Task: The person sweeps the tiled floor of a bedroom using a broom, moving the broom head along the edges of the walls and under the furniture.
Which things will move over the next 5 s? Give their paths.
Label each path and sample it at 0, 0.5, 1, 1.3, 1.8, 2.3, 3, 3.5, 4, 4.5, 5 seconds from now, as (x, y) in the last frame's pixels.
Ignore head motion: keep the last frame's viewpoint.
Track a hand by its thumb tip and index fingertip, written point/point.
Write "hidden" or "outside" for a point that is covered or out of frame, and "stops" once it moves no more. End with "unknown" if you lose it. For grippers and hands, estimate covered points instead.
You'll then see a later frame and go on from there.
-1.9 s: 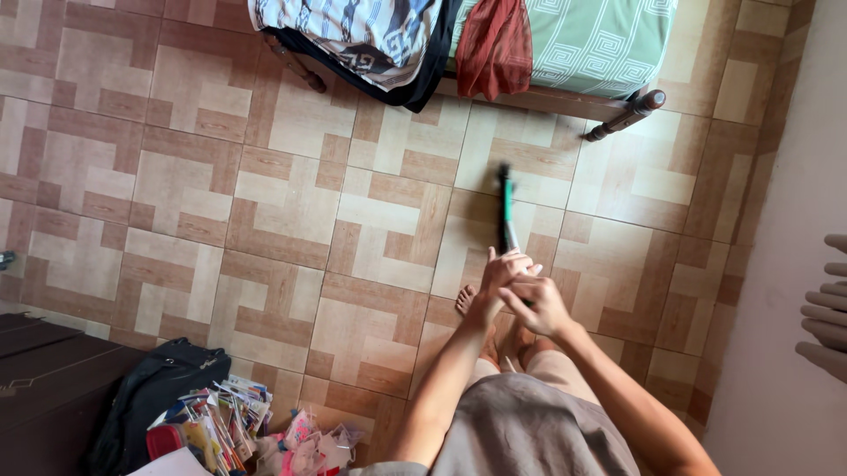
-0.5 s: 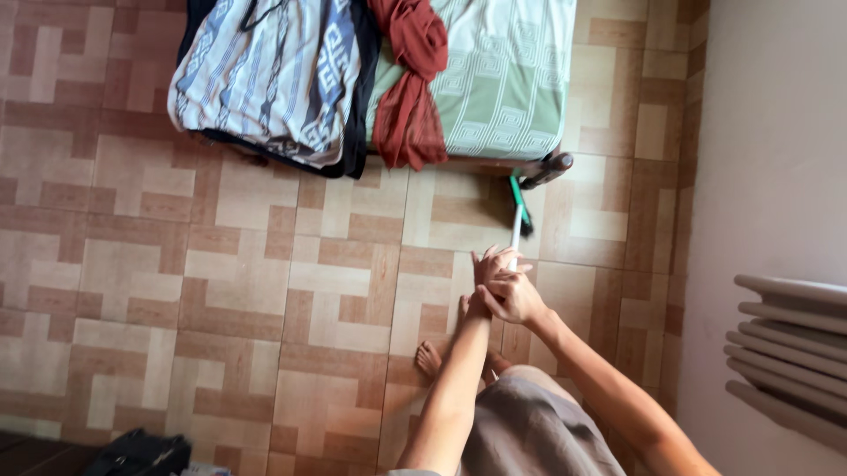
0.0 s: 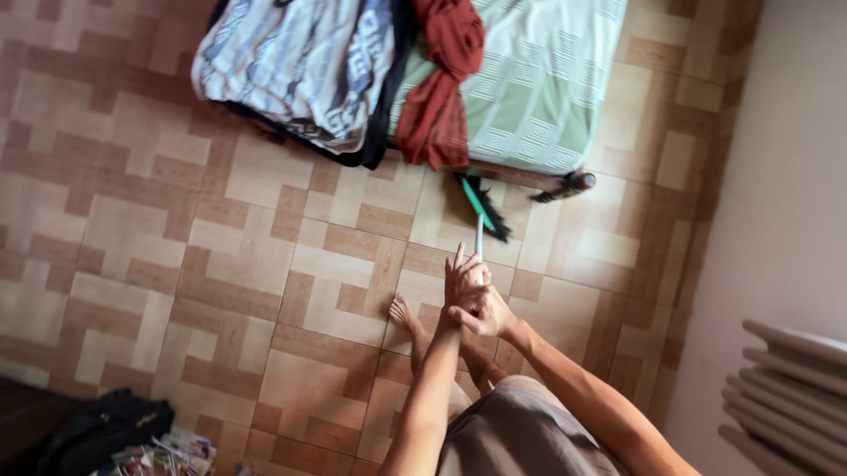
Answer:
green broom with black bristles: (479, 212) (363, 241) (425, 226) (349, 250) (237, 262) (317, 198) (235, 199) (176, 239) (221, 255) (158, 329) outside
left hand: (486, 275)/(482, 275) (438, 266)/(423, 271) (460, 272)/(453, 275) (412, 294)/(404, 294) (348, 281)/(343, 282) (349, 253)/(349, 254) (324, 236)/(322, 239) (305, 227)/(292, 232) (304, 247)/(302, 251) (263, 287)/(263, 293) (283, 395)/(290, 402)
right hand: (454, 309)/(470, 318) (419, 293)/(435, 301) (407, 300)/(420, 309) (367, 310)/(386, 320) (331, 297)/(338, 309) (296, 279)/(315, 291) (257, 248)/(281, 255) (249, 225)/(269, 232) (223, 275)/(240, 272) (225, 325)/(237, 317) (246, 434)/(258, 433)

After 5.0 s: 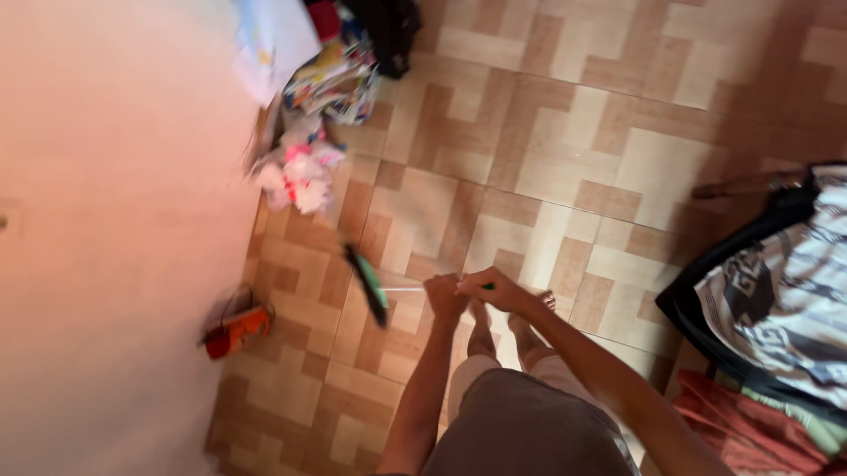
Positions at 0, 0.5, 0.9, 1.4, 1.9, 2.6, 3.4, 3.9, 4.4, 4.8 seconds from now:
green broom with black bristles: (373, 286) (359, 252) (453, 186) (361, 240) (441, 190) (496, 137) (586, 97) (405, 101) (339, 113) (429, 49)
left hand: (470, 279)/(462, 287) (436, 267)/(437, 268) (479, 240)/(475, 235) (450, 266)/(443, 270) (522, 218)/(517, 216) (574, 190)/(559, 202) (615, 180)/(596, 187) (494, 159)/(488, 162) (429, 154)/(419, 151) (470, 128)/(459, 135)
right hand: (463, 291)/(457, 293) (426, 285)/(437, 296) (429, 274)/(450, 284) (428, 285)/(445, 290) (505, 221)/(522, 233) (573, 194)/(590, 202) (578, 194)/(613, 197) (475, 154)/(491, 159) (401, 156)/(421, 158) (417, 127)/(439, 134)

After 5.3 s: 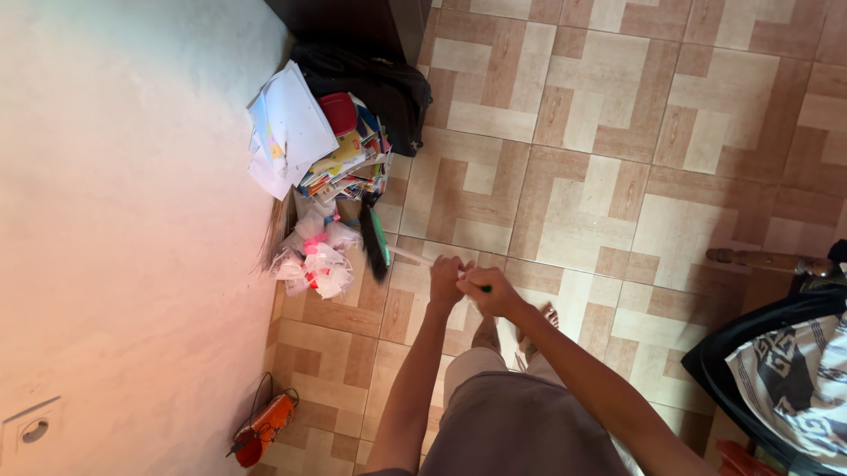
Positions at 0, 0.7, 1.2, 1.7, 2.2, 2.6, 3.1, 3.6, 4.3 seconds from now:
green broom with black bristles: (380, 242) (553, 190) (481, 171) (689, 154) (592, 231) (682, 197) (720, 180) (699, 201) (644, 114)
left hand: (474, 265)/(463, 275) (555, 265)/(546, 266) (530, 226)/(528, 225) (671, 240)/(662, 239) (653, 258)/(649, 263) (703, 248)/(690, 251) (749, 255)/(730, 256) (711, 250)/(702, 247) (642, 201)/(640, 200)
right hand: (461, 287)/(476, 293) (521, 294)/(544, 310) (532, 246)/(549, 253) (669, 258)/(697, 274) (696, 246)/(694, 261) (738, 248)/(757, 264) (776, 261)/(786, 287) (774, 239)/(775, 250) (680, 217)/(717, 214)

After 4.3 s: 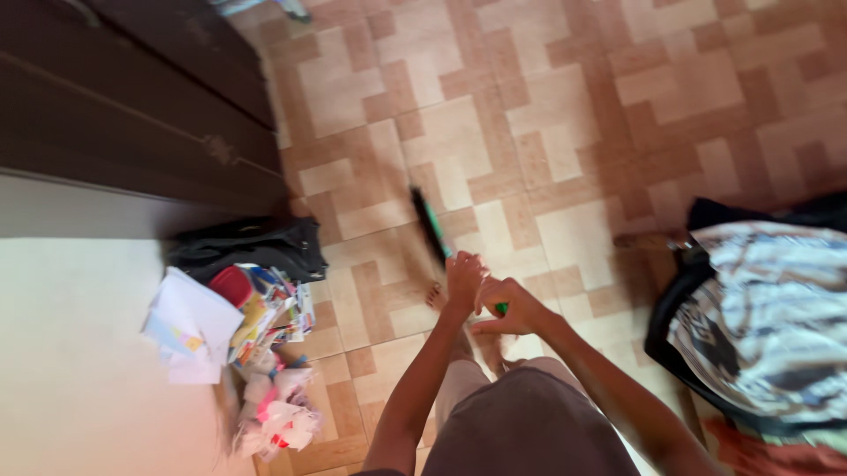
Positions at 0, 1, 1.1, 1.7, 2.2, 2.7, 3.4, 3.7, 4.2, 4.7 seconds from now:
green broom with black bristles: (434, 229) (407, 189) (423, 176) (309, 202) (443, 108) (338, 121) (319, 97) (360, 40) (231, 108) (328, 40)
left hand: (487, 278)/(485, 278) (438, 245)/(432, 240) (440, 242)/(433, 242) (388, 230)/(382, 232) (462, 164)/(454, 160) (409, 158)/(409, 150) (379, 137)/(380, 136) (382, 107)/(374, 113) (327, 133)/(324, 142) (359, 102)/(360, 101)
right hand: (476, 331)/(503, 315) (389, 269)/(410, 277) (384, 273)/(407, 277) (366, 246)/(384, 247) (413, 175)/(431, 181) (388, 167)/(406, 170) (346, 144)/(362, 150) (325, 123)/(346, 119) (291, 130)/(309, 136) (277, 93)/(297, 100)

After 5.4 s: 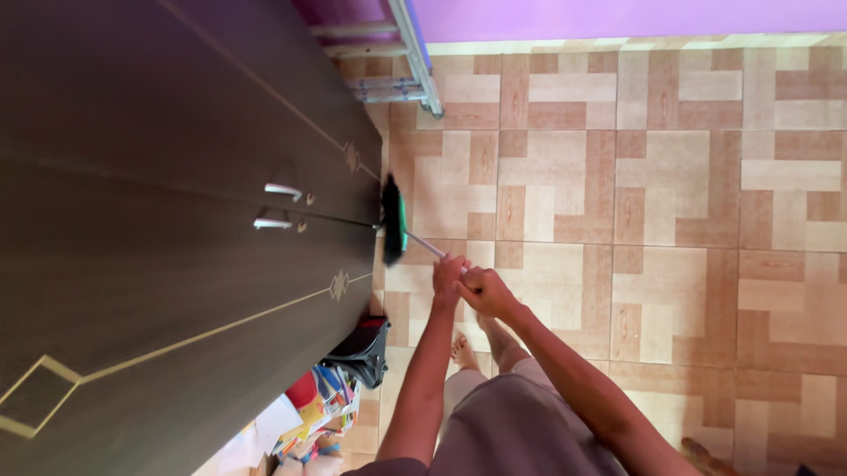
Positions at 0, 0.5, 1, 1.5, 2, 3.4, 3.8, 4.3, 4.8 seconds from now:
green broom with black bristles: (401, 226) (544, 188) (412, 195) (556, 186) (446, 160) (407, 110) (512, 77) outside (565, 12)
left hand: (472, 265)/(469, 264) (549, 246)/(539, 250) (486, 244)/(480, 248) (561, 245)/(552, 245) (513, 218)/(510, 221) (483, 171)/(479, 165) (561, 125)/(551, 130) (594, 75)/(575, 84) (605, 80)/(594, 84)
right hand: (458, 286)/(477, 292) (507, 270)/(527, 280) (483, 265)/(499, 271) (519, 251)/(528, 264) (508, 237)/(527, 248) (480, 147)/(500, 154) (539, 105)/(552, 121) (593, 56)/(612, 69) (590, 59)/(600, 77)

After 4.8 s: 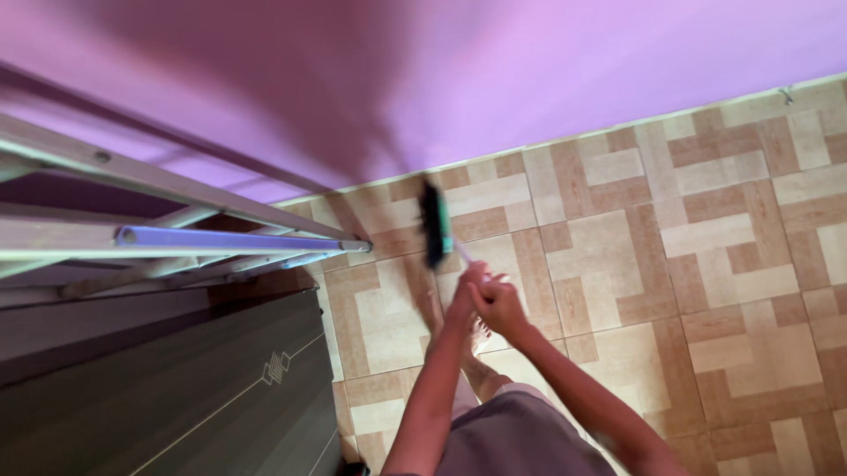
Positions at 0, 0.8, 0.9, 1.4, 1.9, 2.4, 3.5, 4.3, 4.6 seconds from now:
green broom with black bristles: (441, 226) (308, 204) (304, 200) (373, 186) (459, 177) (429, 197) (489, 198) (652, 253) (527, 225)
left hand: (498, 270)/(489, 273) (395, 218)/(393, 231) (383, 216)/(380, 227) (428, 204)/(424, 215) (493, 248)/(485, 253) (489, 247)/(489, 237) (491, 287)/(503, 267) (553, 314)/(573, 301) (546, 310)/(564, 302)
right hand: (470, 291)/(482, 307) (369, 247)/(399, 246) (353, 243)/(382, 241) (388, 209)/(398, 221) (451, 257)/(470, 272) (477, 247)/(488, 263) (494, 286)/(494, 278) (606, 341)/(601, 344) (561, 335)/(553, 328)

